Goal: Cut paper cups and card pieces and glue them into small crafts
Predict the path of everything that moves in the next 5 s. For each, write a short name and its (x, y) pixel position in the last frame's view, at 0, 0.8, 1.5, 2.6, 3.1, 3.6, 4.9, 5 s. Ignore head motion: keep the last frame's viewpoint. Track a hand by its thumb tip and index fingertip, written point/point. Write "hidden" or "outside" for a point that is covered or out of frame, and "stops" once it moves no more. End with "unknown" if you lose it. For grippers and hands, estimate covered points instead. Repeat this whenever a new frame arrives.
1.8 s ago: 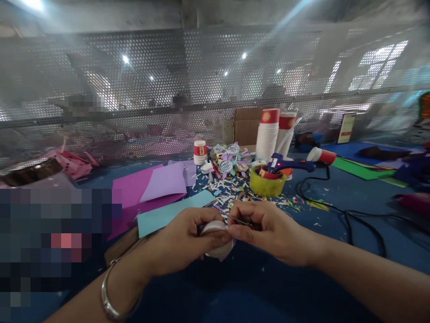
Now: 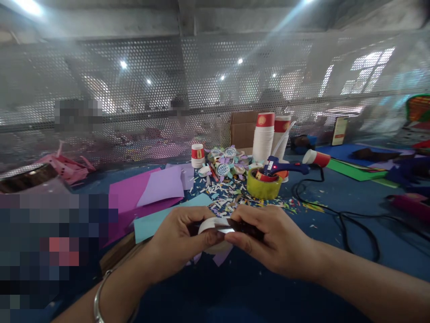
small white paper cup base: (215, 234) (212, 228) (212, 231) (213, 228) (207, 223) (209, 227) (207, 231) (205, 230)
small metal snips: (239, 227) (238, 226) (237, 226) (238, 209) (239, 210) (237, 218) stops
left hand: (226, 234)/(222, 238) (223, 231)/(222, 233) (224, 232)/(215, 240) (230, 225)/(218, 226) (224, 217)/(217, 219) (226, 226)/(217, 228) (225, 232)/(217, 234) (223, 232)/(216, 233)
right hand: (227, 238)/(243, 240) (228, 237)/(245, 239) (226, 233)/(248, 240) (225, 210)/(235, 222) (227, 214)/(235, 222) (225, 221)/(234, 232) (226, 223)/(239, 235) (225, 221)/(237, 233)

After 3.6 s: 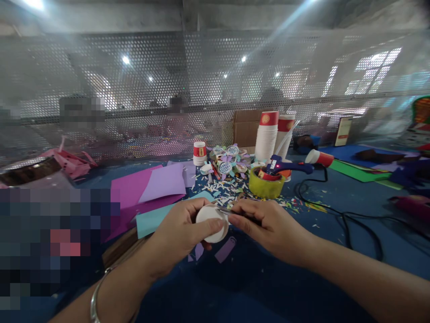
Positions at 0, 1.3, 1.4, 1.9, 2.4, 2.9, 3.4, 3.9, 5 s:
small white paper cup base: (212, 223) (211, 227) (209, 226) (220, 243) (221, 248) (217, 232) (217, 212) (220, 207) (221, 247)
small metal snips: (240, 215) (241, 217) (242, 216) (244, 218) (246, 223) (255, 201) (250, 202) (246, 209) (244, 220)
left hand: (230, 222)/(221, 224) (230, 228)/(220, 230) (228, 228)/(220, 229) (238, 250)/(231, 247) (239, 233)/(234, 246) (230, 216)/(225, 230) (225, 212)/(216, 206) (229, 211)/(214, 198) (222, 238)/(222, 229)
right hand: (228, 217)/(237, 229) (229, 219)/(242, 232) (229, 217)/(241, 230) (226, 225)/(234, 228) (233, 234)/(238, 235) (242, 206)/(247, 209) (237, 203)/(239, 205) (227, 217)/(228, 214) (227, 231)/(228, 232)

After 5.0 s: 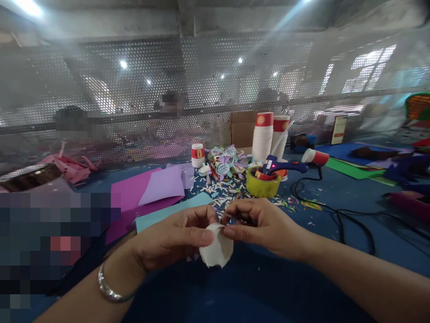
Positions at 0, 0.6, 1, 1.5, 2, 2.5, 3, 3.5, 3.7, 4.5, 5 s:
small white paper cup base: (216, 246) (205, 205) (208, 207) (208, 207) (208, 207) (206, 204) (209, 209) (209, 210) (209, 211) (200, 215) (215, 247)
small metal snips: (239, 220) (236, 211) (236, 216) (239, 215) (240, 214) (237, 215) (239, 213) (238, 212) (238, 212) (237, 212) (239, 224)
left hand: (216, 237)/(217, 229) (214, 219)/(209, 192) (211, 219)/(215, 195) (211, 219)/(216, 198) (210, 218)/(216, 196) (213, 216)/(211, 192) (216, 222)/(215, 196) (215, 224)/(217, 198) (214, 224)/(217, 198) (210, 212)/(207, 221) (229, 243)/(225, 250)
right hand: (221, 231)/(224, 231) (223, 216)/(224, 222) (221, 223)/(230, 232) (223, 221)/(232, 233) (224, 222)/(235, 234) (223, 222)/(237, 235) (224, 215)/(239, 232) (225, 215)/(240, 232) (225, 216)/(242, 233) (223, 218)/(243, 229) (222, 234)/(232, 238)

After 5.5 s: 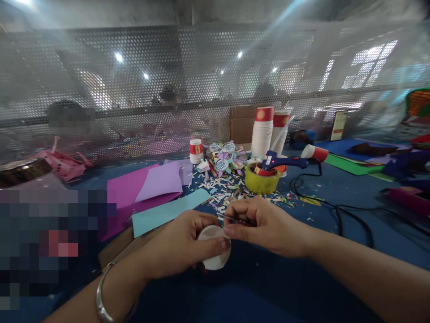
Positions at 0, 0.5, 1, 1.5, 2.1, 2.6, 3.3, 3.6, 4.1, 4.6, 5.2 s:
small white paper cup base: (214, 247) (214, 238) (217, 243) (214, 227) (211, 215) (212, 222) (212, 225) (212, 225) (210, 224) (212, 227) (216, 227)
small metal snips: (239, 220) (234, 208) (237, 214) (236, 204) (235, 210) (235, 220) (235, 225) (235, 224) (236, 219) (237, 204) (241, 206)
left hand: (232, 243)/(222, 253) (236, 229)/(227, 239) (236, 237)/(228, 246) (232, 220)/(224, 232) (221, 216)/(216, 226) (220, 226)/(220, 235) (229, 232)/(219, 248) (229, 233)/(215, 248) (226, 231)/(216, 243) (226, 228)/(227, 234) (219, 201)/(233, 228)
right hand: (221, 239)/(230, 234) (220, 223)/(232, 223) (218, 220)/(227, 227) (223, 208)/(225, 215) (223, 220)/(233, 222) (224, 235)/(239, 232) (224, 235)/(243, 237) (226, 232)/(246, 236) (225, 225)/(243, 233) (223, 205)/(232, 217) (222, 215)/(231, 220)

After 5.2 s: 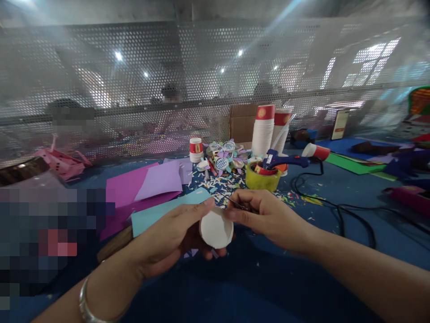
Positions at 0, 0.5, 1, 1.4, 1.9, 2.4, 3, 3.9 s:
small white paper cup base: (216, 227) (209, 211) (208, 207) (206, 205) (208, 207) (205, 205) (213, 216) (197, 217)
left hand: (219, 200)/(233, 228) (209, 194)/(220, 197) (222, 214)/(217, 194) (215, 219)/(214, 192) (216, 222)/(216, 195) (211, 213)/(210, 189) (221, 232)/(220, 203) (206, 236)/(200, 211)
right hand: (222, 214)/(231, 219) (226, 203)/(236, 213) (227, 207)/(242, 216) (225, 206)/(234, 225) (223, 210)/(233, 232) (231, 204)/(242, 207) (227, 208)/(230, 213) (245, 239)/(252, 244)

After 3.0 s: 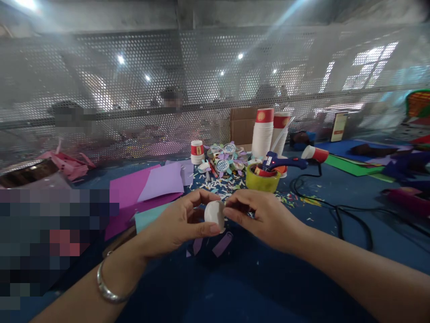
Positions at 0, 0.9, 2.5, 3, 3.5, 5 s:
small white paper cup base: (214, 216) (200, 217) (203, 212) stops
wide white paper cup base: hidden (235, 253) (238, 263) stops
light blue paper strip: (151, 216) (151, 216) (170, 204) (179, 203) (178, 203) (154, 198)
brown cardboard strip: (120, 241) (120, 241) (120, 241) (120, 241) (120, 241) (176, 210)
left hand: (222, 230)/(220, 203) (208, 234)/(202, 211) (174, 195)/(176, 189) (165, 197)/(164, 200) (162, 212)/(171, 194) (187, 192)/(179, 196)
right hand: (227, 208)/(231, 213) (245, 238)/(252, 242) (246, 183)/(251, 191) (243, 193)/(249, 201) (243, 195)/(248, 204) (230, 194)/(236, 205)

